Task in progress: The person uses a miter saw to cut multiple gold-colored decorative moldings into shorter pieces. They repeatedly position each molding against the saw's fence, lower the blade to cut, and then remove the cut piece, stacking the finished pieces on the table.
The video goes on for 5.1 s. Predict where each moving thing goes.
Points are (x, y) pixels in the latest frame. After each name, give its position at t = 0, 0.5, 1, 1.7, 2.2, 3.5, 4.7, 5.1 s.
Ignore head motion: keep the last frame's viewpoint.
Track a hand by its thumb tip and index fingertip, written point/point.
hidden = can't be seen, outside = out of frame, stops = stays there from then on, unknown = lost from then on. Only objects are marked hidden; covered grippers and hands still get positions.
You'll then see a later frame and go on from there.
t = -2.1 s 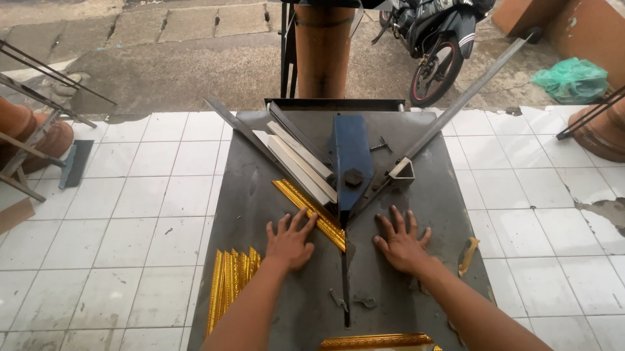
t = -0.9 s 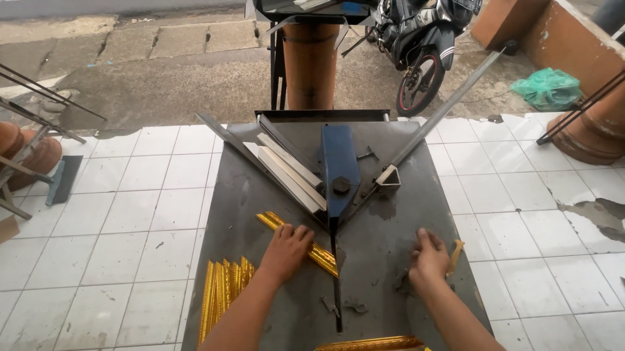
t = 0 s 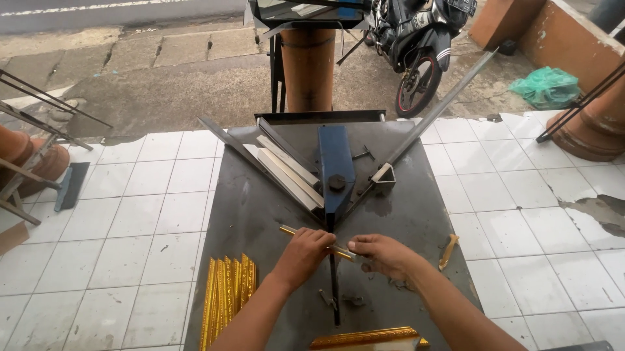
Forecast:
gold decorative molding: (317, 243) (338, 239) (316, 237) (357, 278) (379, 280) (352, 237) (357, 220) (352, 226)
left hand: (333, 252)/(332, 244) (338, 245)/(340, 234) (329, 236)/(330, 238) (353, 246)/(359, 245) (361, 248)/(361, 232) (301, 251)/(297, 238) (301, 261)/(285, 234) (302, 261)/(284, 234)
right hand: (347, 245)/(348, 251) (415, 244)/(417, 215) (370, 236)/(357, 232) (365, 223)/(364, 236) (360, 230)/(356, 243) (353, 247)/(356, 223) (351, 232)/(361, 210) (345, 239)/(354, 218)

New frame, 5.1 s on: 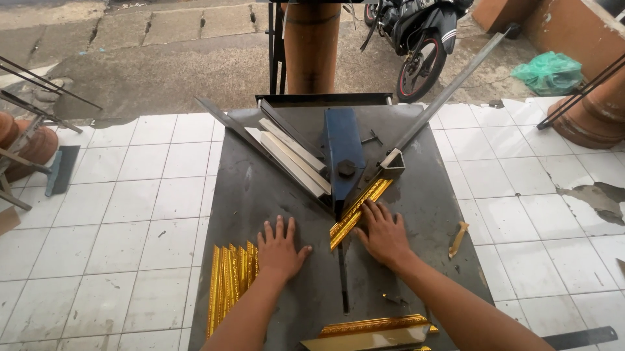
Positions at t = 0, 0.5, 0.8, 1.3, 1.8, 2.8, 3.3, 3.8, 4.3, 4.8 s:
gold decorative molding: (360, 213) (366, 207) (365, 206) (366, 200) (363, 177) (355, 225) (249, 306) stops
gold decorative molding: (374, 325) (374, 325) (374, 325) (374, 325) (374, 325) (374, 325) (374, 325) (374, 325) (374, 325) (356, 301)
sliding miter saw table with blue blade guard: (339, 219) (339, 219) (339, 219) (339, 214) (337, 192) (339, 222) stops
left hand: (310, 249)/(291, 221) (310, 247)/(291, 220) (311, 247)/(291, 220) (296, 238)/(292, 215) (293, 214)/(293, 193) (356, 280)/(353, 272) (188, 328)/(195, 315) (216, 309)/(220, 301) (300, 225)/(340, 231) (285, 285)/(294, 284)
right hand: (354, 227)/(362, 205) (363, 219)/(369, 198) (360, 229)/(359, 212) (379, 225)/(357, 206) (375, 200)/(355, 185) (365, 233)/(368, 223) (253, 294)/(256, 286) (318, 304)/(310, 292) (361, 248)/(349, 232) (369, 304)/(367, 300)

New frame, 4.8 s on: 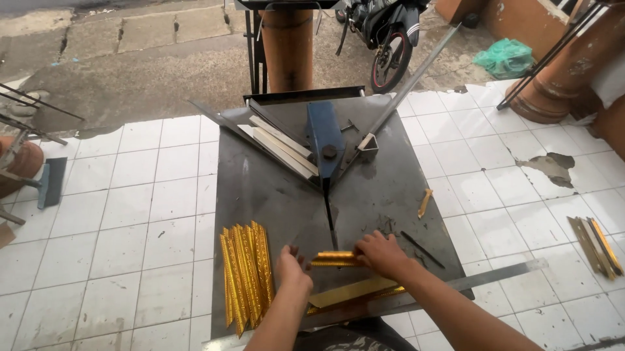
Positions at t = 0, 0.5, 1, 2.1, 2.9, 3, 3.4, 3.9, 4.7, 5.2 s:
gold decorative molding: (347, 258) (295, 212) (292, 203) (296, 191) (294, 175) (293, 172) (294, 186) (291, 212) (321, 208) (316, 204)
sliding miter saw table with blue blade guard: (327, 201) (327, 201) (327, 201) (327, 201) (323, 176) (323, 173) (326, 186) (327, 195) stops
left hand: (288, 248)/(295, 247) (291, 208)/(295, 207) (314, 217)/(299, 199) (319, 216)/(305, 186) (300, 195)/(303, 172) (300, 191)/(302, 169) (304, 207)/(306, 182) (307, 211)/(309, 203) (335, 202)/(336, 198) (331, 200)/(333, 194)
right hand: (357, 256)/(356, 254) (330, 228)/(329, 220) (331, 211)/(329, 208) (352, 193)/(356, 175) (348, 174)/(352, 159) (348, 172)/(351, 157) (351, 187)/(354, 170) (346, 197)/(346, 194) (354, 196)/(352, 202) (353, 189)/(350, 193)

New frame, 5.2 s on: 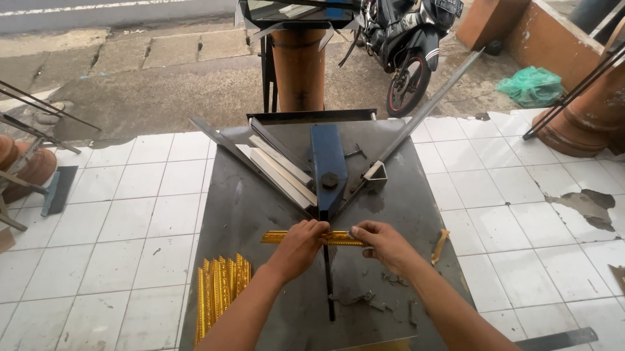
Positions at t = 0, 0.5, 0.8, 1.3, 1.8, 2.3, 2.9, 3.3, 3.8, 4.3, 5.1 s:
gold decorative molding: (314, 238) (321, 240) (315, 243) (326, 236) (329, 247) (334, 248) (355, 243) (346, 229) (348, 217) (350, 214) (348, 193)
sliding miter saw table with blue blade guard: (325, 230) (325, 230) (325, 230) (325, 230) (325, 230) (325, 230) (325, 230) (325, 230) (325, 230) (325, 230) (323, 207)
left hand: (325, 240)/(329, 233) (333, 241)/(334, 236) (325, 243)/(330, 237) (332, 236)/(337, 228) (329, 248)/(324, 242) (337, 245)/(332, 240) (302, 240)/(304, 234) (292, 241)/(286, 222) (293, 241)/(287, 221) (294, 241)/(287, 222) (292, 219)/(287, 202)
right hand: (352, 229)/(348, 233) (381, 219)/(377, 242) (352, 234)/(351, 236) (368, 231)/(370, 242) (379, 245)/(376, 229) (398, 254)/(387, 227) (361, 238)/(363, 243) (346, 231)/(357, 218) (337, 231)/(349, 211) (360, 229)/(352, 209) (362, 212)/(349, 192)

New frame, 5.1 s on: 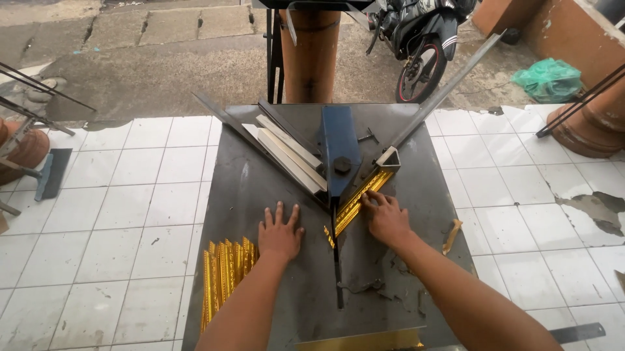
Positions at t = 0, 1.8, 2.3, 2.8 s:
gold decorative molding: (362, 200) (239, 337) hidden hidden
gold molding with flat tan back: (359, 339) (359, 339) outside (348, 282)
sliding miter saw table with blue blade guard: (334, 214) (337, 245) stops
left hand: (302, 228)/(296, 207) (259, 300)/(287, 318) (332, 282)/(354, 281) (342, 302)/(343, 316)
right hand: (376, 221)/(363, 198) (305, 326)/(298, 318) outside (380, 319)/(383, 294)

